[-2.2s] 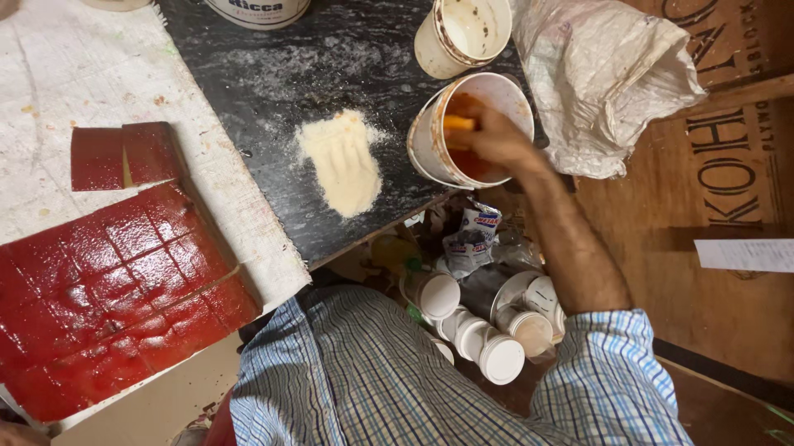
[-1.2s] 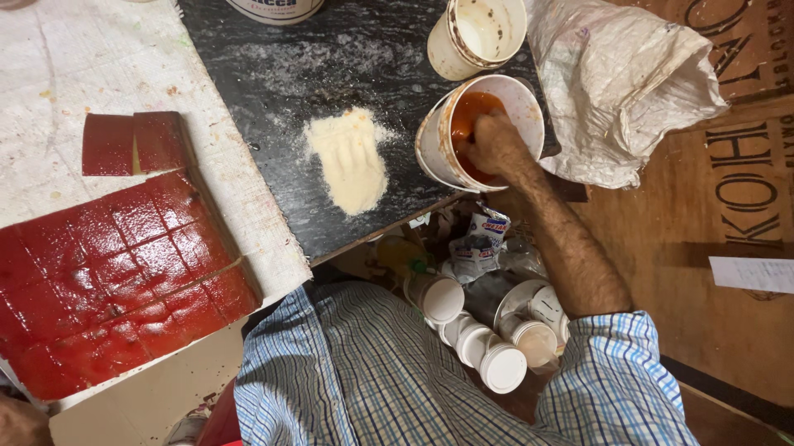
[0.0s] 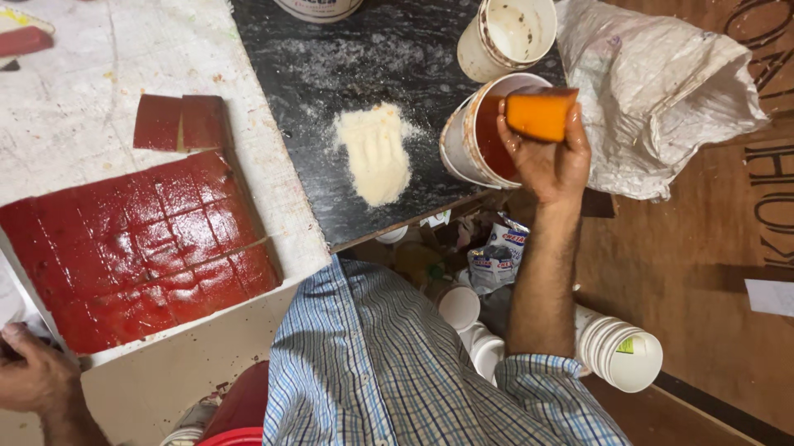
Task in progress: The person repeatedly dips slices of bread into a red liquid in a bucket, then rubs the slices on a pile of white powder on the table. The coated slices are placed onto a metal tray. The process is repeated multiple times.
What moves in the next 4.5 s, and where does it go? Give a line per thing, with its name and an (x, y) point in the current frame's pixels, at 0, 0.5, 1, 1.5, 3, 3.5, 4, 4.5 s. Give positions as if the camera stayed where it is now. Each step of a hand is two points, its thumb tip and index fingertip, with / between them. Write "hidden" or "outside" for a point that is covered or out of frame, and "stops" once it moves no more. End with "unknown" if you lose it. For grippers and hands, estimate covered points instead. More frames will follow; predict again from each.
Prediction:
red-topped cake slice: (540, 115) (542, 117) (535, 115) (381, 103) (135, 140) outside outside outside
red-topped cake slice: (158, 123) (158, 123) (158, 123) (158, 123) (158, 123) (158, 123) (133, 130) (327, 41)
right hand: (580, 105)/(548, 85) (582, 108)/(549, 88) (575, 93)/(547, 86) (359, 100)/(395, 68) (85, 143)/(96, 76) outside (40, 179)/(12, 134) (244, 83)/(246, 25)

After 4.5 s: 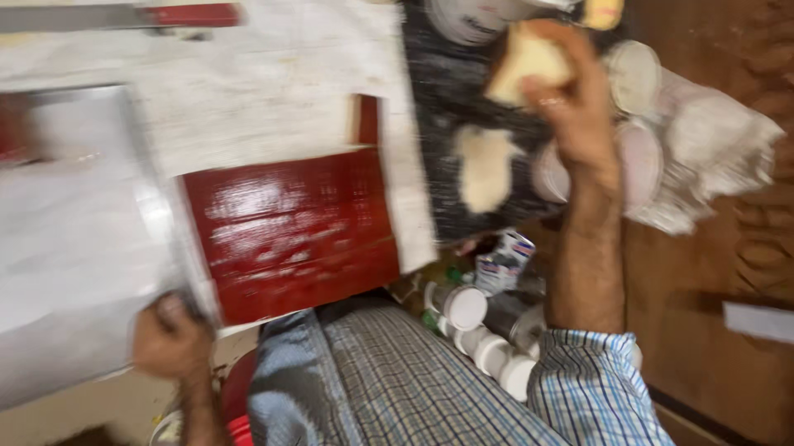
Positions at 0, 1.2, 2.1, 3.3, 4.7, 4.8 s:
red-topped cake slice: (527, 64) (603, 157) (582, 155) (630, 155) (507, 121) (501, 120)
left hand: (174, 293)/(174, 299) (149, 315)/(163, 314) (149, 315)/(166, 318) (148, 316)/(153, 315) (152, 307)/(155, 312) (153, 308)/(156, 312)
right hand: (521, 97)/(531, 50) (621, 165)/(623, 138) (596, 168)/(598, 154) (690, 150)/(646, 133) (493, 116)/(534, 98) (497, 118)/(528, 105)

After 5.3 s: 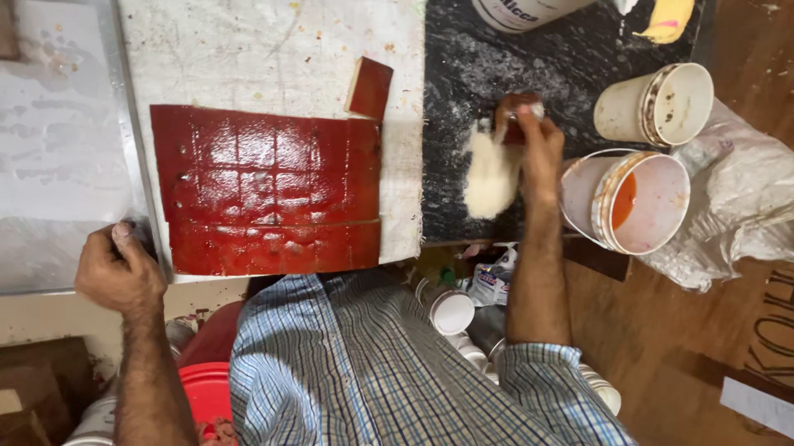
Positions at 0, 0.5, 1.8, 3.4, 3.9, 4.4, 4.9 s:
red-topped cake slice: (517, 118) (398, 77) outside stops
red-topped cake slice: (370, 88) (370, 88) (410, 80) (618, 193) (613, 186) (670, 204) (675, 201)
left hand: (121, 231)/(124, 232) (151, 232)/(158, 232) (112, 228)/(124, 227) (77, 251)/(96, 255) (77, 252)/(96, 258) (76, 248)/(97, 255) (79, 243)/(103, 251)
right hand: (515, 111)/(520, 116) (415, 69)/(448, 38) (417, 75)/(423, 50) (613, 208)/(618, 176) (607, 203)/(614, 172) (677, 203)/(685, 170) (690, 199)/(698, 172)

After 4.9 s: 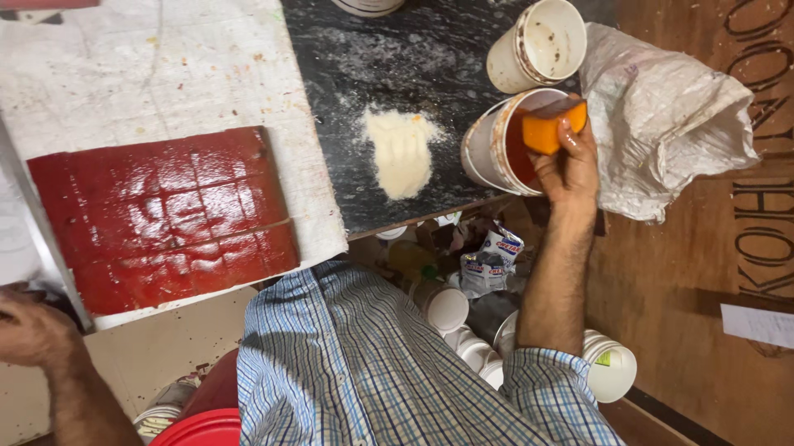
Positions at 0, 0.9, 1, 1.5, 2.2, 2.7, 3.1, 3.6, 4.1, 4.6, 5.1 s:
red-topped cake slice: (553, 128) (532, 141) (537, 138) (565, 114) (402, 97) (383, 98) (374, 107) (375, 103) (178, 100) outside outside
left hand: (13, 303)/(43, 307) outside outside outside outside outside outside outside outside outside outside
right hand: (566, 122)/(571, 96) (525, 119)/(524, 111) (533, 124)/(529, 116) (585, 105)/(576, 100) (383, 101)/(428, 66) (369, 91)/(387, 98) (376, 94)/(398, 89) (381, 98)/(395, 91) (158, 98)/(182, 47) outside outside

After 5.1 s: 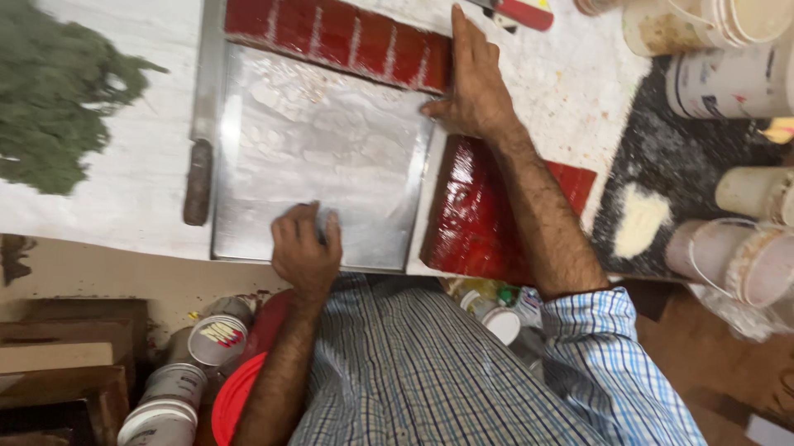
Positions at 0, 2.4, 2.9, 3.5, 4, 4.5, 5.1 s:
red-topped cake slice: hidden (749, 262) (751, 263) outside outside outside (714, 204)
right hand: (426, 112)/(461, 15) (745, 271)/(758, 254) (752, 272)/(750, 260) outside outside outside (708, 200)/(707, 200)

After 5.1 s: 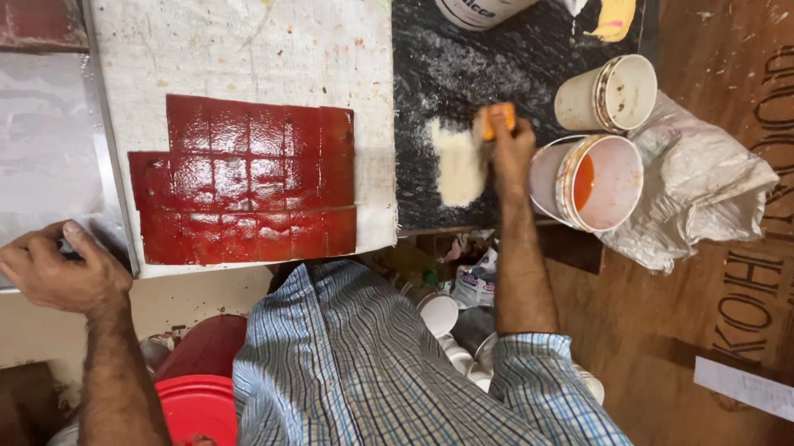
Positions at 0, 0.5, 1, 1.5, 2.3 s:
red-topped cake slice: (498, 120) (479, 132) (486, 134) outside outside
left hand: (76, 243)/(72, 246) (73, 245)/(67, 252) (68, 256)/(65, 265) outside outside
right hand: (485, 117)/(500, 119) (484, 120)/(508, 128) (483, 125)/(510, 122) outside outside

